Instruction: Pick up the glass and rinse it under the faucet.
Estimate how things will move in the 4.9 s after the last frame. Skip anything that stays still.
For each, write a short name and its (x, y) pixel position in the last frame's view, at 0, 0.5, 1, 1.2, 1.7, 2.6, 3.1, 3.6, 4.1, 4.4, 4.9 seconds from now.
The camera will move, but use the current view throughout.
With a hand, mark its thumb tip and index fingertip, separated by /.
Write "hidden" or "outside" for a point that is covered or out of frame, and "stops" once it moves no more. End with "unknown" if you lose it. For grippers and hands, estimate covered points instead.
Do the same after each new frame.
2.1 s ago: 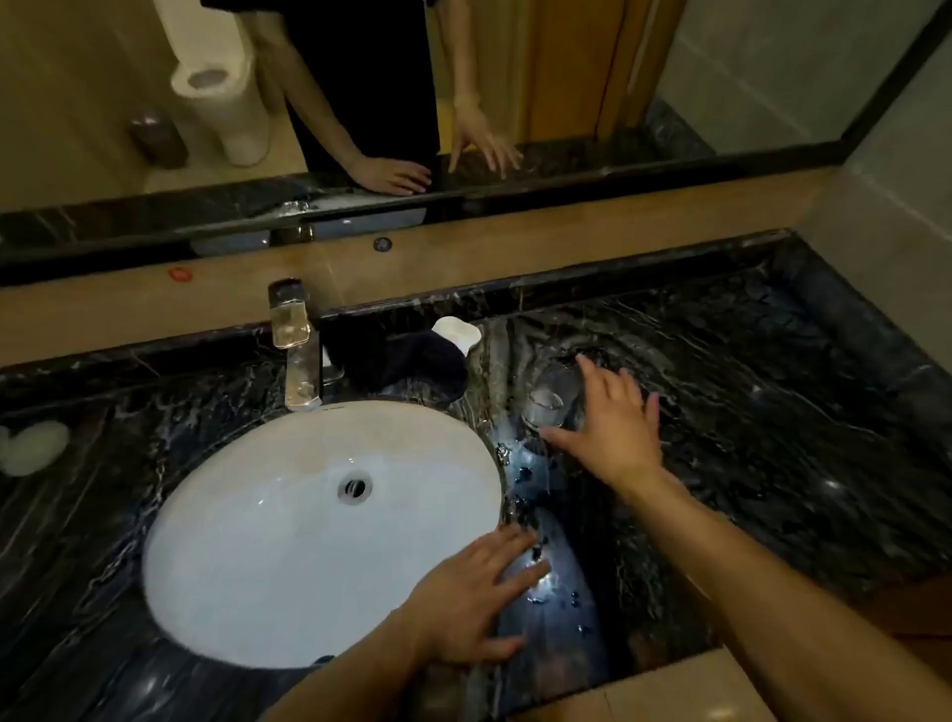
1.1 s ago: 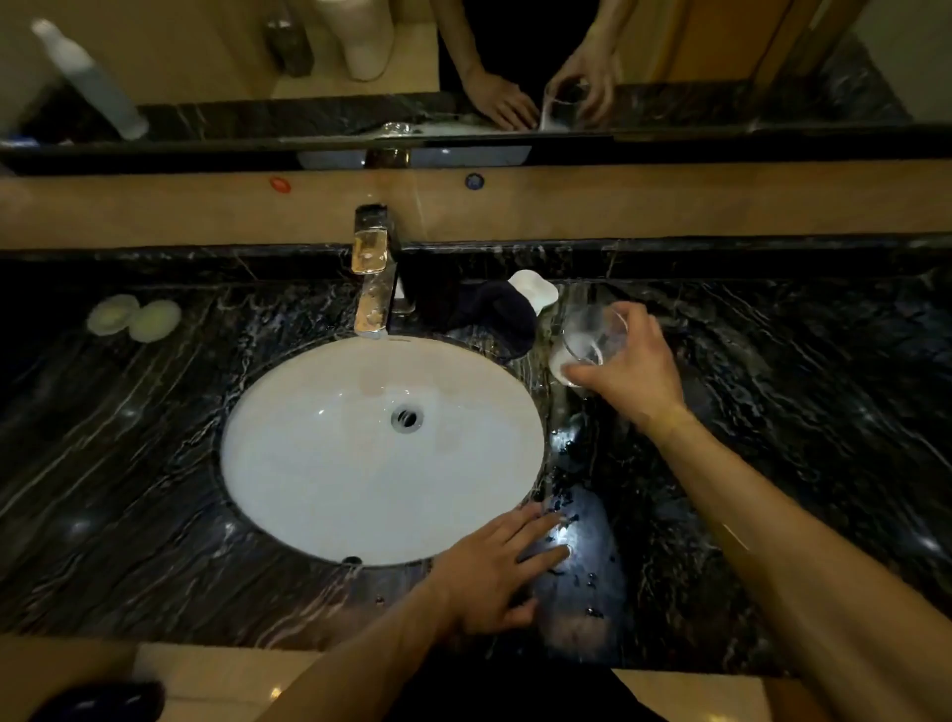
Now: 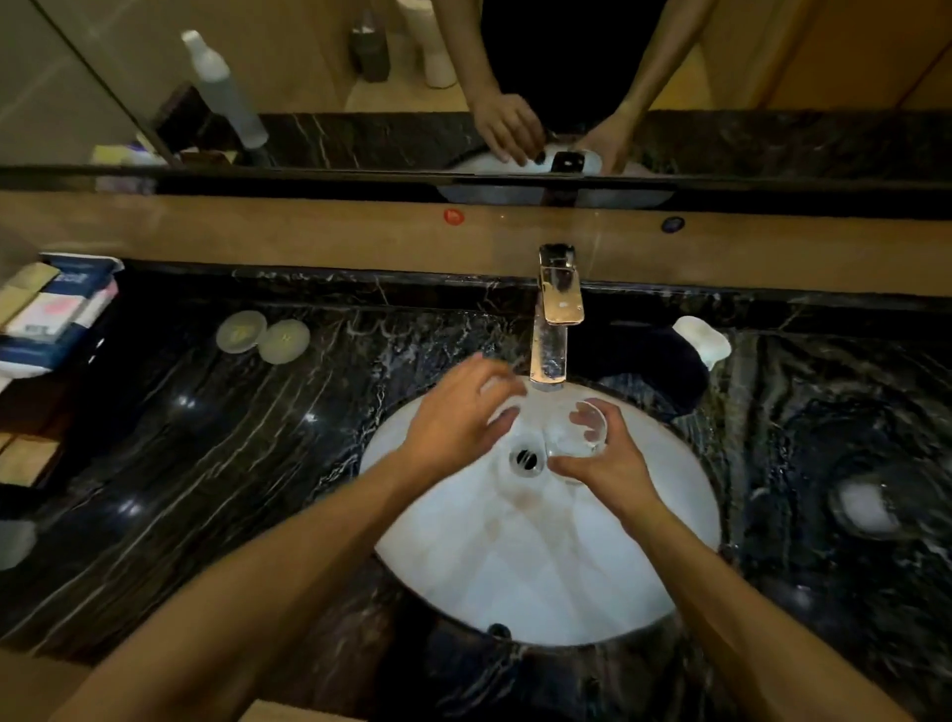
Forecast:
clear drinking glass: (576, 438) (559, 404) (551, 404) (550, 404) (549, 411) (538, 412) (528, 453) (531, 463) (538, 432) (543, 414) (519, 435)
left hand: (512, 401)/(513, 385) (542, 326)/(552, 295) (552, 308)/(552, 286) (555, 300)/(554, 283) (383, 446)/(357, 409) (364, 477)/(343, 432) stops
right hand: (543, 460)/(577, 402) (531, 428)/(558, 376) (525, 426)/(556, 371) (525, 426)/(555, 370) (523, 434)/(554, 378) (510, 428)/(549, 382) (509, 432)/(529, 426) (523, 425)/(515, 457) (510, 444)/(545, 406) (517, 429)/(549, 377) (504, 443)/(516, 402)

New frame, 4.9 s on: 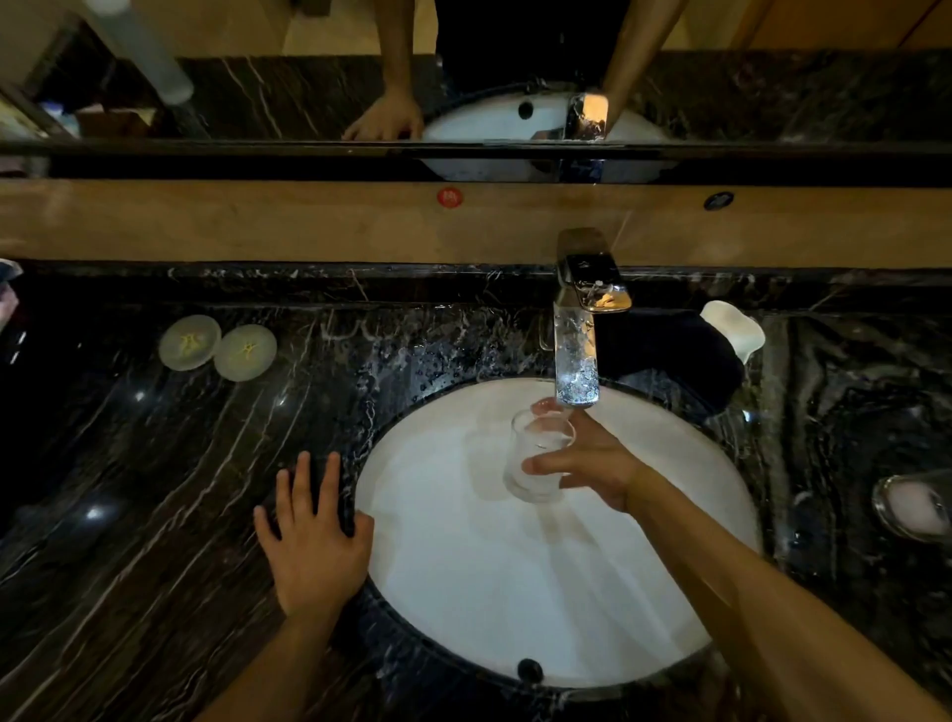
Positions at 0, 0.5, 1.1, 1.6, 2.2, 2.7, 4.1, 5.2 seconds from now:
clear drinking glass: (538, 454) (564, 404) (550, 447) (549, 404) (592, 454) (613, 517) (567, 413) (585, 450)
left hand: (360, 514)/(330, 461) (363, 512)/(331, 460) (360, 513)/(330, 461) (359, 515)/(329, 462) (358, 514)/(328, 460) (359, 513)/(329, 460) (360, 512)/(332, 461) (345, 501)/(327, 461)
right hand: (525, 467)/(531, 413) (541, 428)/(575, 367) (537, 461)/(533, 407) (525, 431)/(556, 377) (564, 477)/(585, 421) (564, 506)/(596, 502) (539, 439)/(576, 374) (563, 466)/(581, 416)

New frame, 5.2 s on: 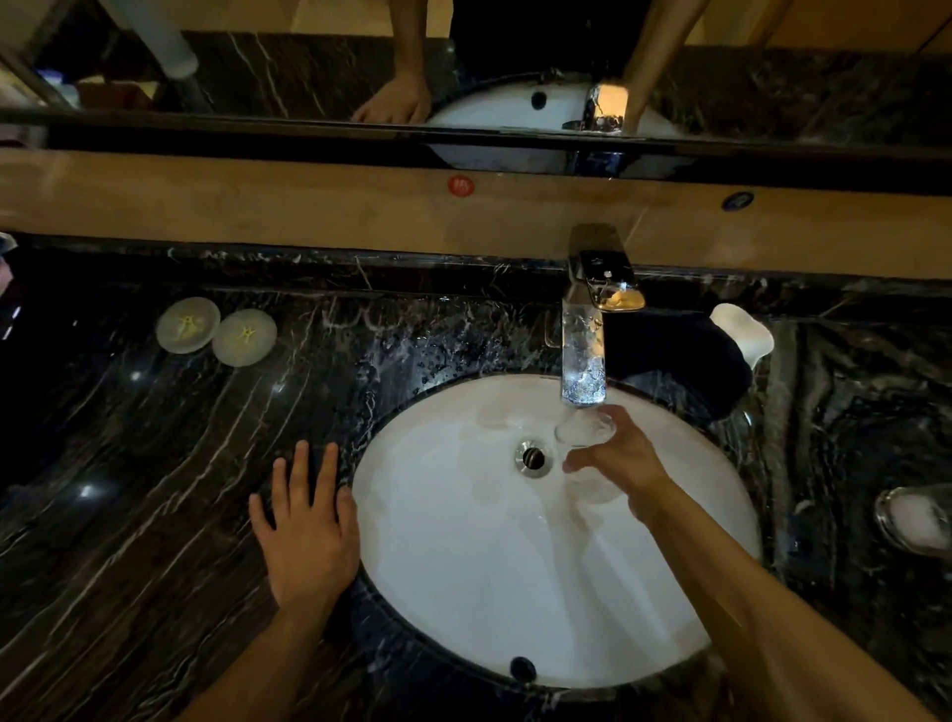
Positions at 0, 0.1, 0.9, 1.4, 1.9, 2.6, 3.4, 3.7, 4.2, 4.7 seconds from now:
clear drinking glass: (588, 450) (569, 463) (577, 416) (589, 487) (598, 510) (626, 501) (685, 522) (705, 536) (870, 577) (838, 432)
left hand: (342, 492)/(325, 451) (341, 493)/(325, 451) (342, 493)/(324, 452) (342, 492)/(325, 452) (343, 492)/(326, 452) (396, 467)/(379, 426) (588, 351)/(626, 320) (605, 356)/(617, 312) (755, 718)/(770, 647) outside/(799, 667)
right hand: (564, 465)/(585, 415) (549, 478)/(558, 423) (552, 441)/(586, 375) (566, 481)/(581, 431) (585, 476)/(579, 503) (599, 529)/(630, 459) (655, 557)/(712, 491) (675, 571)/(736, 505) (844, 614)/(924, 556) (835, 468)/(903, 414)

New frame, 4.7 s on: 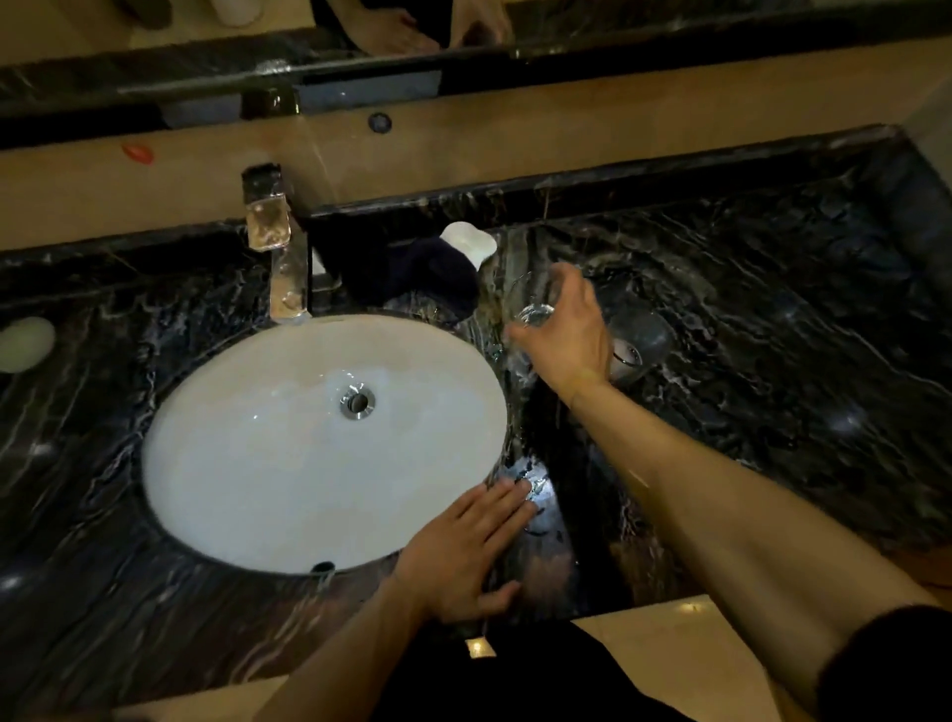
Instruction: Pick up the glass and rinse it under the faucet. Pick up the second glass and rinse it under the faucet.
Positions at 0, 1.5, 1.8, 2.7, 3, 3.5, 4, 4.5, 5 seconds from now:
clear drinking glass: (635, 345) (631, 345) (608, 367) (349, 356) (327, 346) (328, 345) (333, 345) (343, 359) (333, 362)
left hand: (518, 582)/(530, 497) (520, 588)/(529, 499) (519, 587)/(529, 498) (256, 288)/(252, 244) (263, 255)/(264, 206) (262, 235)/(266, 204) (234, 237)/(226, 181) (132, 438)/(107, 403) (136, 439)/(105, 405)
right hand: (509, 325)/(550, 270) (593, 370)/(655, 323) (575, 383)/(628, 339) (306, 389)/(331, 324) (292, 372)/(317, 306) (295, 374)/(319, 308) (298, 374)/(320, 308) (306, 390)/(331, 324) (299, 394)/(318, 328)

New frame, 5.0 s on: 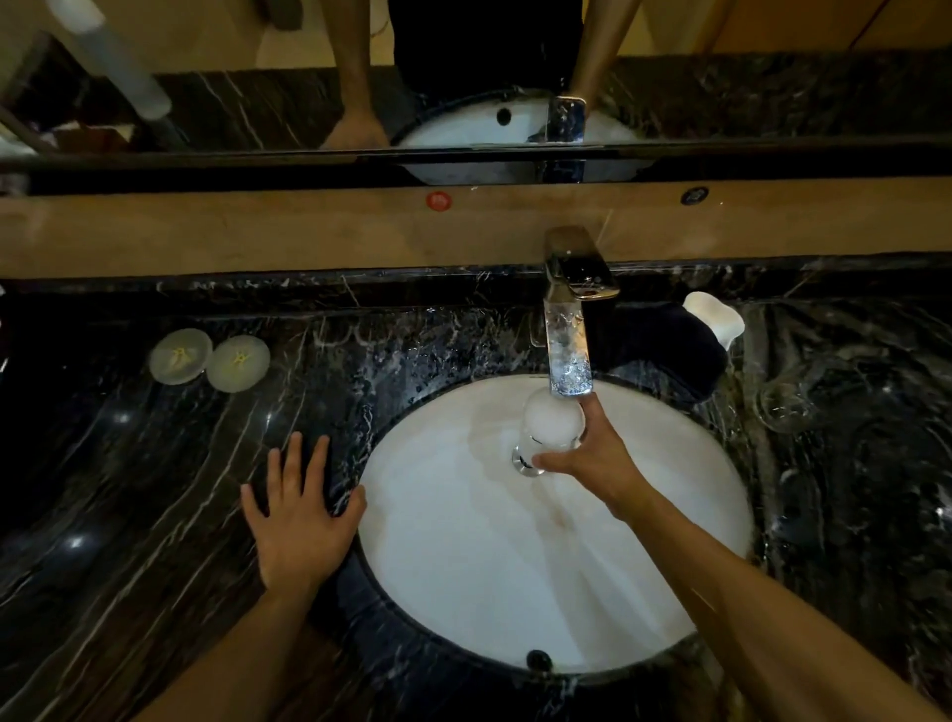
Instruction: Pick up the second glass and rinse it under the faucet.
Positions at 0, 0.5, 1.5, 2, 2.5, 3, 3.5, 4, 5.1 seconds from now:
clear drinking glass: (552, 427) (572, 413) (562, 399) (569, 459) (537, 421) (564, 402) (584, 485) (585, 493) (552, 444)
right hand: (532, 463)/(557, 394) (555, 445)/(583, 376) (543, 435)/(570, 365) (555, 469)/(561, 422) (518, 449)/(530, 394) (549, 437)/(577, 370) (554, 469)/(566, 474) (557, 473)/(572, 488) (537, 467)/(542, 410)

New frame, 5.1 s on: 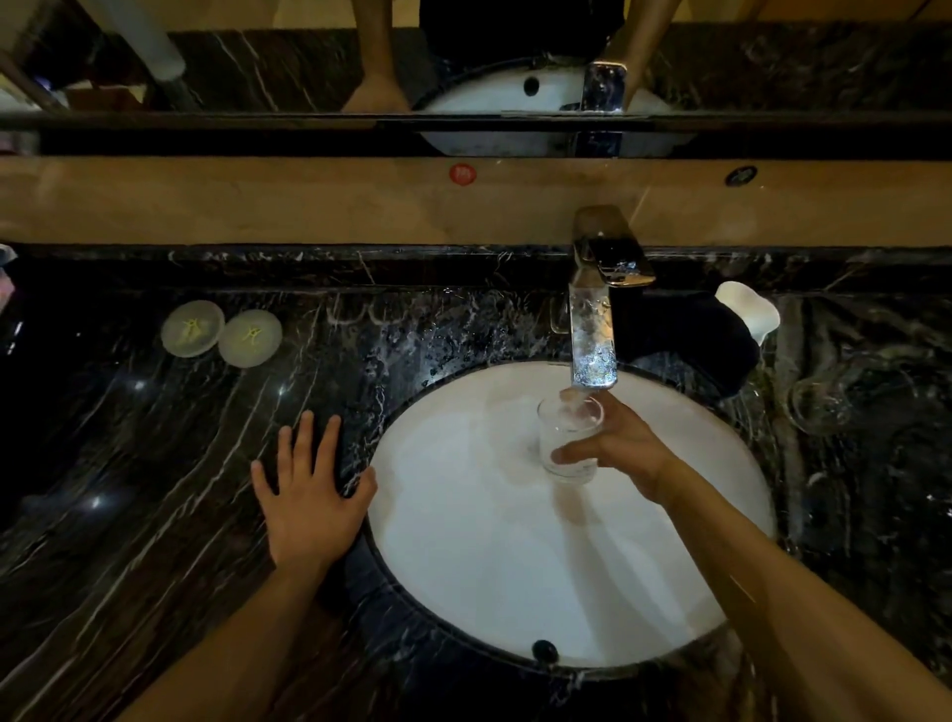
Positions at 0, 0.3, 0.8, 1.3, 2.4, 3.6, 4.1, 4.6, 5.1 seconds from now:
clear drinking glass: (570, 435) (552, 418) (598, 394) (553, 429) (583, 438) (603, 433) (655, 492) (572, 411) (578, 404)
right hand: (554, 458)/(560, 399) (526, 435)/(548, 380) (575, 427)/(608, 359) (541, 453)/(540, 396) (568, 455)/(566, 399) (587, 476)/(607, 407) (612, 495)/(635, 442) (544, 437)/(572, 373) (542, 428)/(579, 366)

